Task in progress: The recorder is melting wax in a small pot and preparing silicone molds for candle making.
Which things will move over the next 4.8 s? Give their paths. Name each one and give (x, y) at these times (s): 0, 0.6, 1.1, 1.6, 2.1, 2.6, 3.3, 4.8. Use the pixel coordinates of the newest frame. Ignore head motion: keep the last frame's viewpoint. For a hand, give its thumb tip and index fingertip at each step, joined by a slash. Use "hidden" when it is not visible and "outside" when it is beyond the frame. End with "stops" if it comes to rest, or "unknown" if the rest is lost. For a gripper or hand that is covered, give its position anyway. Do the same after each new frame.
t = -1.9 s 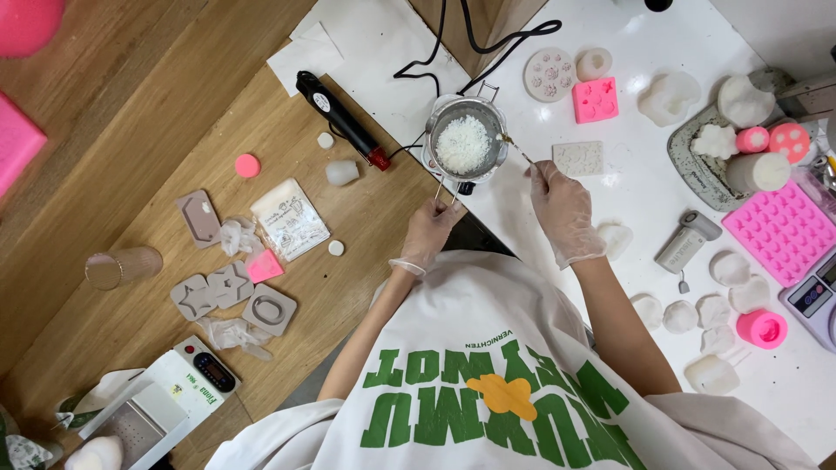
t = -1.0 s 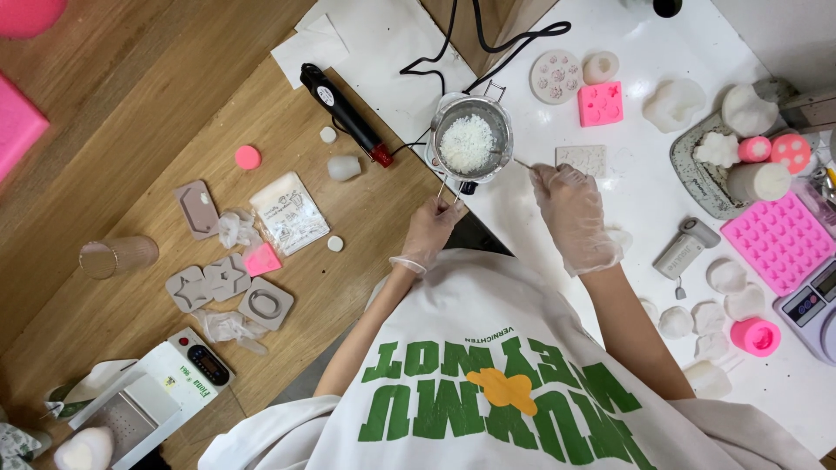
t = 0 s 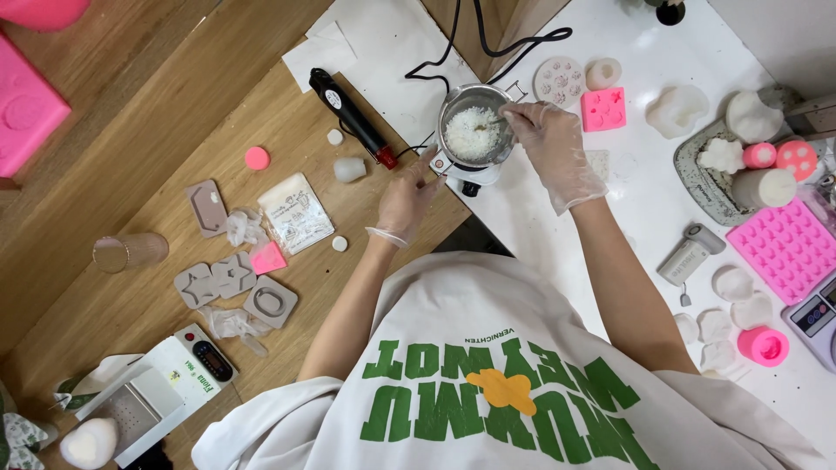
small gold metal spoon: (494, 123) (506, 124) (505, 124) (498, 125) (496, 154) (484, 134) (491, 146) (484, 147)
right hand: (508, 117)/(507, 110) (522, 115)/(512, 123) (525, 121)/(514, 126) (519, 124)/(508, 128) (513, 137)/(503, 149) (512, 125)/(497, 135) (504, 160)/(501, 157) (494, 133)/(492, 148)

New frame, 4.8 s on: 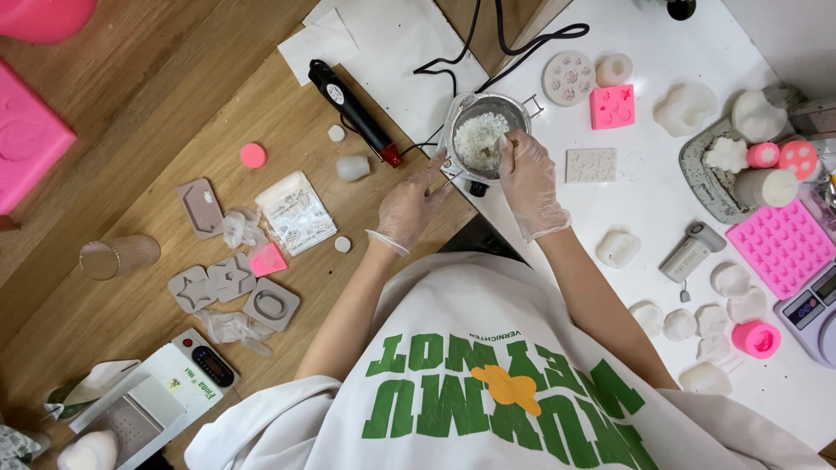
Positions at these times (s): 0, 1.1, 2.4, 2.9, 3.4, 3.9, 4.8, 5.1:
black heat gun with red nozzle: (354, 114) (354, 114) (319, 113) (327, 103) (320, 109) (414, 71) (504, 49) (500, 45)
small gold metal spoon: (495, 149) (517, 123) (518, 133) (517, 133) (517, 136) (533, 121) (534, 131) (534, 132)
left hand: (447, 192)/(445, 152) (450, 186)/(423, 142) (290, 74)/(316, 78) (320, 62)/(313, 67) (260, 35)/(297, 54) (403, 13)/(394, 10) (556, 30)/(530, 22) (549, 27)/(525, 19)
right hand: (506, 136)/(503, 150) (553, 112)/(534, 117) (562, 121)/(544, 123) (566, 126)/(547, 127) (565, 127)/(546, 127) (561, 129)/(550, 123) (551, 140)/(543, 134) (551, 140)/(543, 134)

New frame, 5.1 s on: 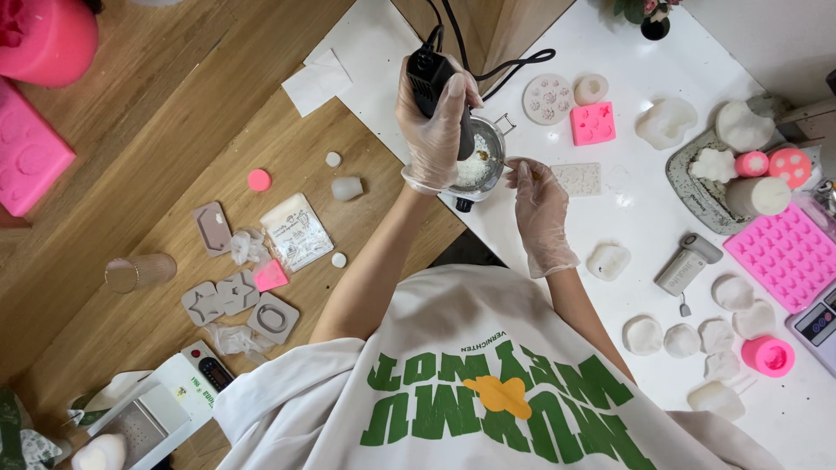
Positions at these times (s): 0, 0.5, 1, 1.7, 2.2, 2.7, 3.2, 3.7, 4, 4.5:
black heat gun with red nozzle: (436, 94) (435, 92) (442, 85) (443, 86) (442, 80) (448, 72) (452, 86) (458, 76) (457, 72) (453, 87)
left hand: (466, 80)/(450, 72) (465, 75)/(451, 71) (471, 66)/(456, 63) (468, 64)/(459, 64) (465, 56)/(459, 57) (483, 66)/(466, 56) (476, 68)/(470, 66) (483, 60)/(474, 57) (492, 66)/(475, 61) (481, 78)/(471, 74)

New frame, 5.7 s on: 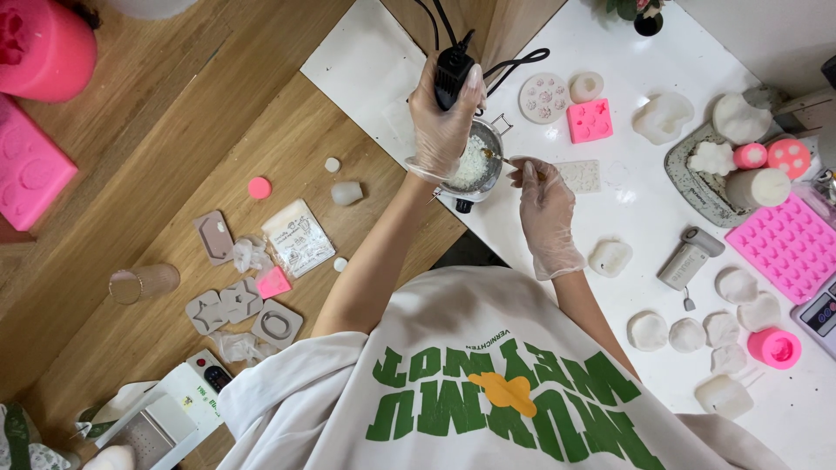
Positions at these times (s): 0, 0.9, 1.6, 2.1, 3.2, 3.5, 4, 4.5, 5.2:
black heat gun with red nozzle: (452, 84) (456, 86) (448, 108) (456, 87) (446, 77) (452, 83) (460, 87) (450, 70) (462, 93)
left hand: (481, 75)/(473, 65) (475, 66)/(472, 62) (451, 71)/(456, 77) (452, 47)/(459, 51) (466, 56)/(462, 58) (470, 59)/(470, 58) (460, 48)/(466, 51) (467, 48)/(466, 49) (471, 51)/(473, 50)

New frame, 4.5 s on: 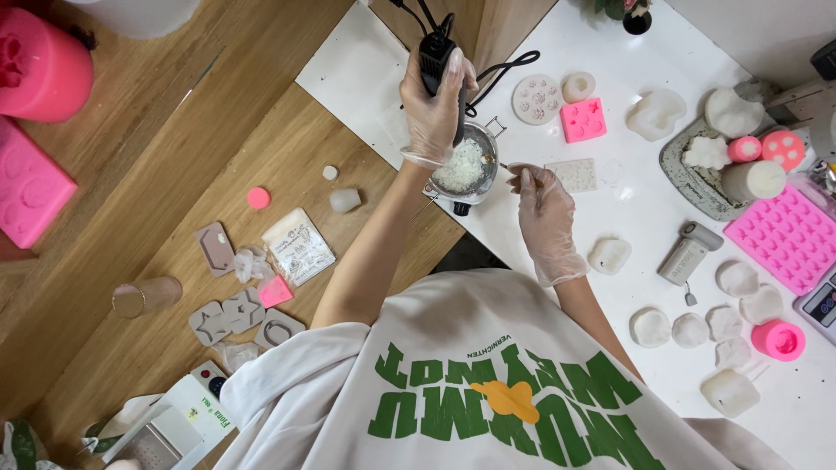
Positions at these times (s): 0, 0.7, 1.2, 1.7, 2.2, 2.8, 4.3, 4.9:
black heat gun with red nozzle: (441, 78) (454, 101) (449, 94) (456, 84) (447, 100) (453, 90) (452, 87) (441, 105)
left hand: (458, 57)/(457, 58) (461, 60)/(464, 58) (454, 64)/(455, 61) (484, 88)/(471, 66) (456, 72)/(457, 70) (481, 90)/(467, 71) (477, 88)/(470, 72) (443, 72)/(447, 72)

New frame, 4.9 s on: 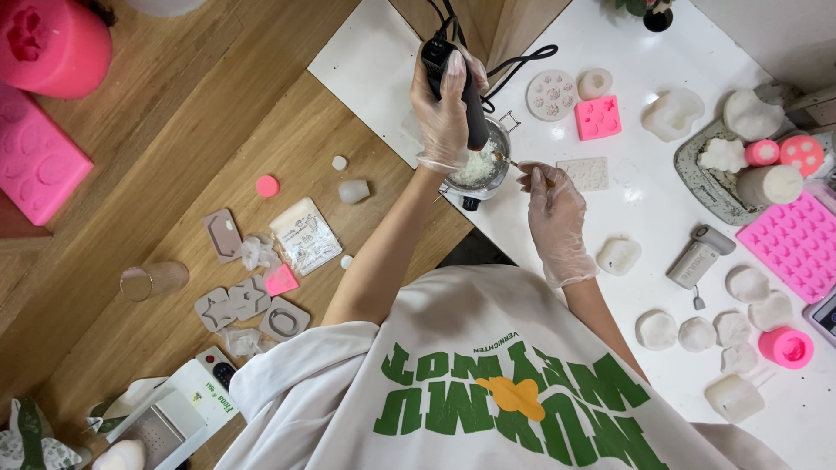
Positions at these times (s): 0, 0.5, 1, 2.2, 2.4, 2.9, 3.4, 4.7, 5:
black heat gun with red nozzle: (457, 94) (464, 75) (466, 94) (465, 102) (458, 108) (451, 95) (454, 90) (458, 76) (466, 74)
left hand: (461, 59)/(465, 60) (490, 76)/(482, 55) (478, 59)/(481, 57) (476, 70)/(479, 64) (449, 67)/(459, 71) (437, 60)/(443, 58) (442, 58)/(449, 56) (456, 42)/(460, 39) (462, 37)/(468, 34)

